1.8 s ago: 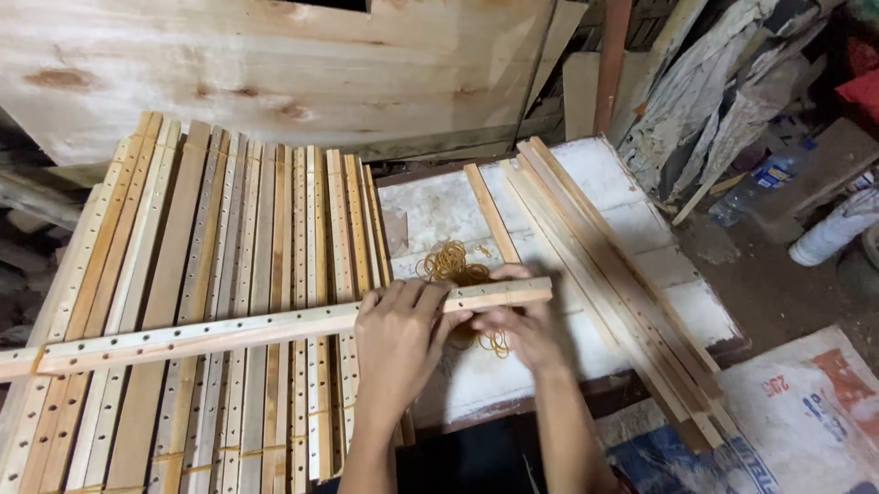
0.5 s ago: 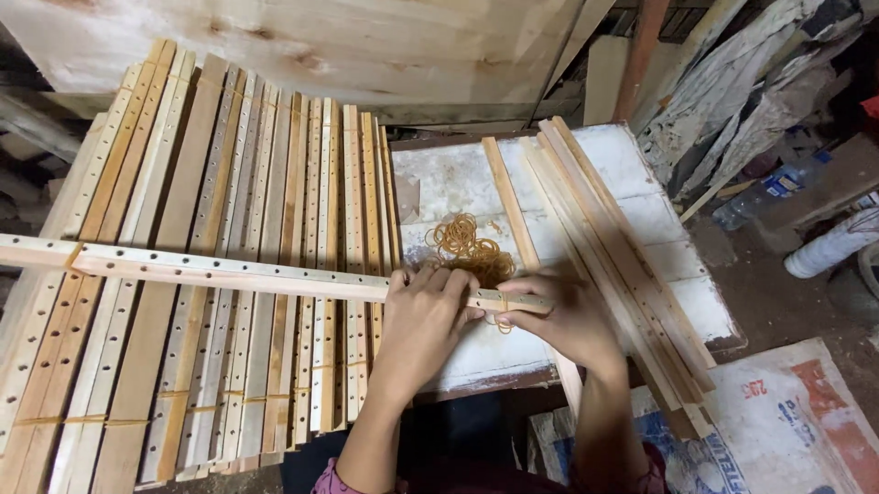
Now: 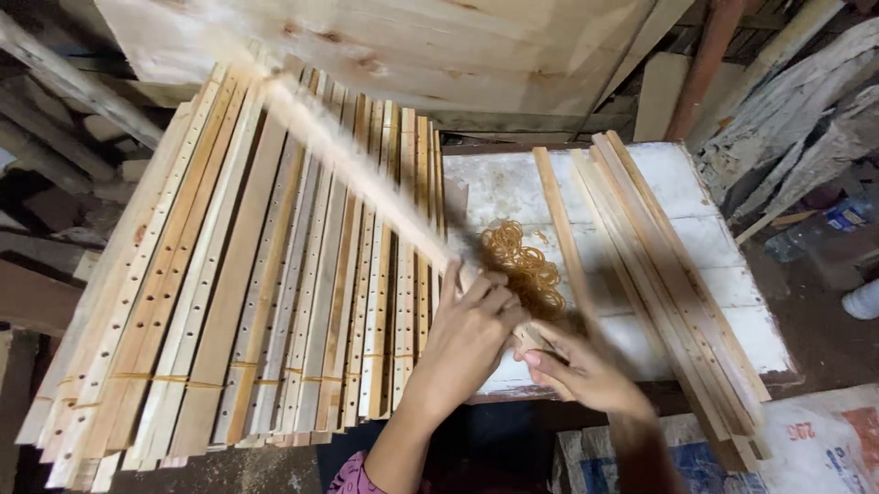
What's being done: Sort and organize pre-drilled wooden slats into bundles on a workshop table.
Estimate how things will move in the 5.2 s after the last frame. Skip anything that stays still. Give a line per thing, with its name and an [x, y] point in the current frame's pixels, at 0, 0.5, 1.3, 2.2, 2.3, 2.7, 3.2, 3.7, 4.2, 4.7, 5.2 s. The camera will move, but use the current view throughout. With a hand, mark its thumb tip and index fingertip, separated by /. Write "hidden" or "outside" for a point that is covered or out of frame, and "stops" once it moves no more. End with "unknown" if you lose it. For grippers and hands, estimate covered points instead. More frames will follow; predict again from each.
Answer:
banded bundle of drilled slats: [391, 209] [431, 238] [404, 241] [388, 232] stops
single tan wooden slat: [573, 268] [573, 268] [573, 268] [579, 280] [580, 279] [582, 273] [595, 264] [591, 262] [586, 262] [579, 262] [575, 262]
left hand: [513, 329]/[530, 320] [436, 329]/[450, 299] [405, 313]/[413, 293] [598, 370]/[612, 337] [602, 363]/[609, 337] [623, 348]/[617, 340] [629, 330]/[622, 322] [628, 331]/[619, 326] [625, 330]/[620, 318] [637, 337]/[630, 311] [643, 338]/[637, 292]
right hand: [530, 359]/[515, 329] [442, 341]/[443, 305] [420, 363]/[412, 323] [605, 368]/[614, 330] [602, 363]/[613, 332] [616, 351]/[626, 326] [674, 338]/[676, 321] [669, 280]/[711, 263] [596, 218]/[622, 196] [609, 209]/[628, 190] [607, 207]/[624, 196]

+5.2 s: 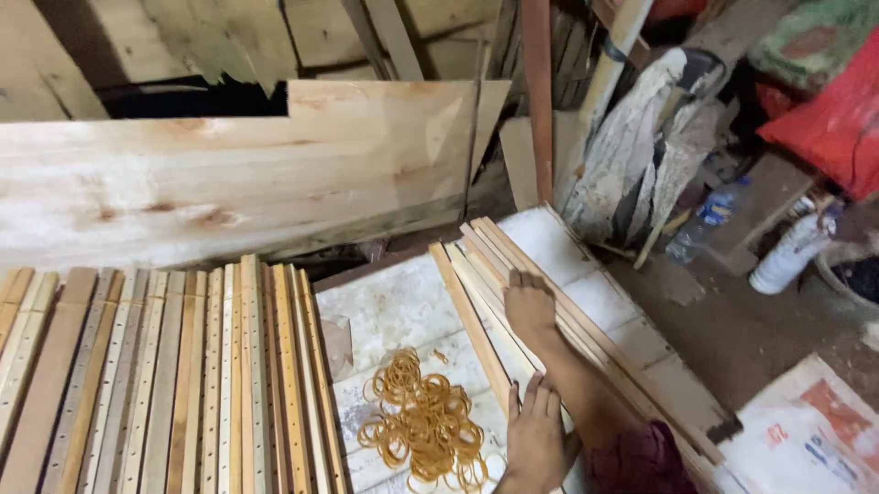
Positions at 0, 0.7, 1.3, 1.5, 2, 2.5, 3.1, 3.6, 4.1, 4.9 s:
pair of pale drilled slats: hidden [564, 323] [564, 333] [565, 333] [563, 334] [563, 345] [522, 372] [512, 374] [511, 425] outside
left hand: [582, 437]/[558, 385] [580, 424]/[558, 386] [574, 419]/[557, 373] [577, 416]/[545, 377] [529, 403]/[506, 359] [529, 364]/[503, 349] [525, 386]/[519, 378] [526, 393]/[528, 385] outside/[424, 472] outside
right hand: [504, 290]/[515, 275] [509, 286]/[530, 268] [516, 303]/[537, 279] [519, 303]/[533, 280] [537, 289]/[534, 297] [528, 291]/[532, 293] [495, 314]/[502, 316] [499, 339]/[489, 340] [622, 360]/[617, 341] [522, 408]/[550, 388]

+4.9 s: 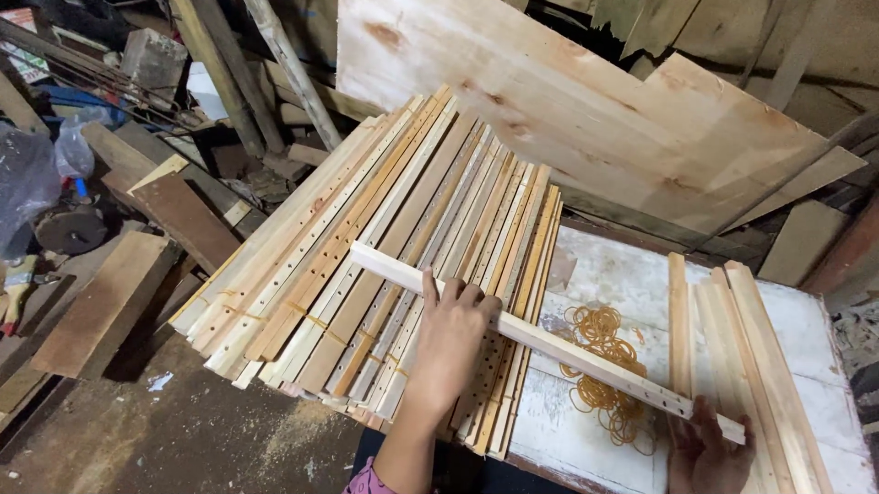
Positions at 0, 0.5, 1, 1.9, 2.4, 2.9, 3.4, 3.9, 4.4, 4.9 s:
pair of pale drilled slats: [538, 339] [450, 305] [439, 307] [433, 315] [425, 311] [418, 321] [421, 325] [432, 319] [421, 323] [425, 325]
left hand: [449, 331]/[491, 312] [410, 301]/[431, 283] [528, 342]/[546, 320] [529, 342]/[535, 342] [538, 347]/[535, 342] [591, 395]/[589, 369] [589, 380]/[586, 374] [584, 374]/[583, 369] [581, 384]/[577, 375] [584, 381]/[579, 373]
right hand: [700, 405]/[736, 413] [637, 386]/[658, 380] [629, 385]/[662, 360] [641, 378]/[644, 371] [641, 380]/[636, 365] [637, 390]/[632, 358] [626, 407]/[624, 380] [621, 408]/[620, 396] [637, 400]/[649, 396] [662, 413]/[654, 398]

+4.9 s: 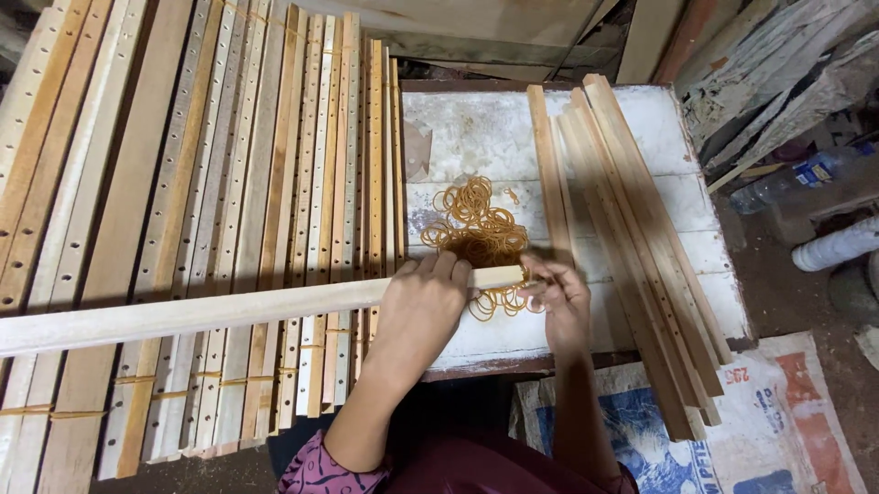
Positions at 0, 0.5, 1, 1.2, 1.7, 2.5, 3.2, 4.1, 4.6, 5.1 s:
pair of pale drilled slats: [254, 307] [258, 306] [254, 323] [243, 322] [237, 323] [235, 324] [208, 313] [354, 165] [473, 209] [600, 263]
yellow rubber band: [525, 277] [482, 314] [496, 305] [497, 306] [494, 308] [499, 314] [489, 317] [476, 364] [479, 385] [416, 360]
left hand: [463, 288]/[456, 280] [459, 282]/[487, 256] [467, 312]/[476, 305] [471, 317]/[480, 297] [462, 325]/[465, 307] [381, 320]/[376, 289] [393, 317]/[393, 332] [451, 299]/[447, 274] [492, 314]/[491, 289] [477, 356]/[509, 294]
right hand: [548, 280]/[540, 265] [460, 386]/[453, 353] [545, 323]/[534, 293] [496, 335]/[501, 289] [485, 326]/[489, 294] [492, 330]/[496, 302] [465, 337]/[467, 291] [462, 364]/[457, 357] [507, 317]/[495, 314] [684, 228]/[677, 205]

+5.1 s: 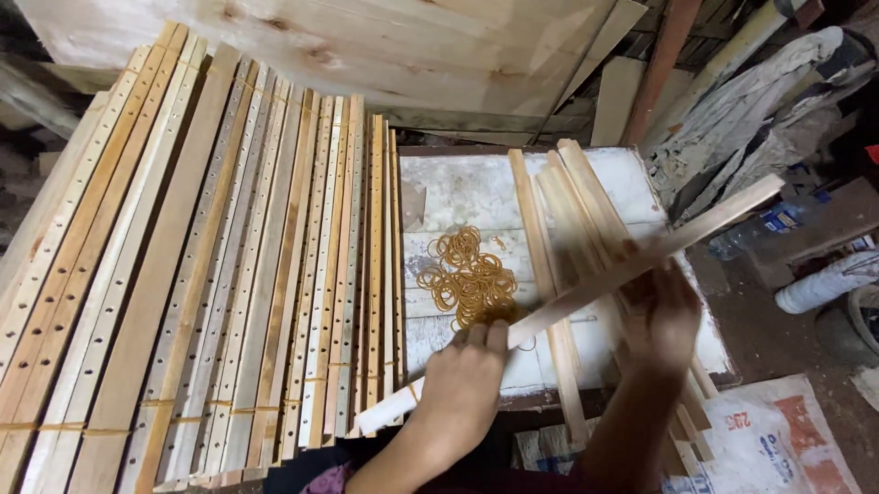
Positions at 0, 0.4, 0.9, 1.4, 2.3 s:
pair of pale drilled slats: [577, 298] [461, 286] [275, 295] [289, 305] [303, 287]
yellow rubber band: [413, 394] [253, 316] [10, 325] hidden hidden
left hand: [471, 388]/[498, 328] [346, 336]/[398, 274] [278, 309]/[268, 266] [492, 315]/[480, 279] [467, 259]/[458, 247]
right hand: [647, 265]/[640, 245] [708, 250]/[703, 233] [539, 276]/[541, 245] [539, 289]/[547, 262] [489, 291]/[485, 290]

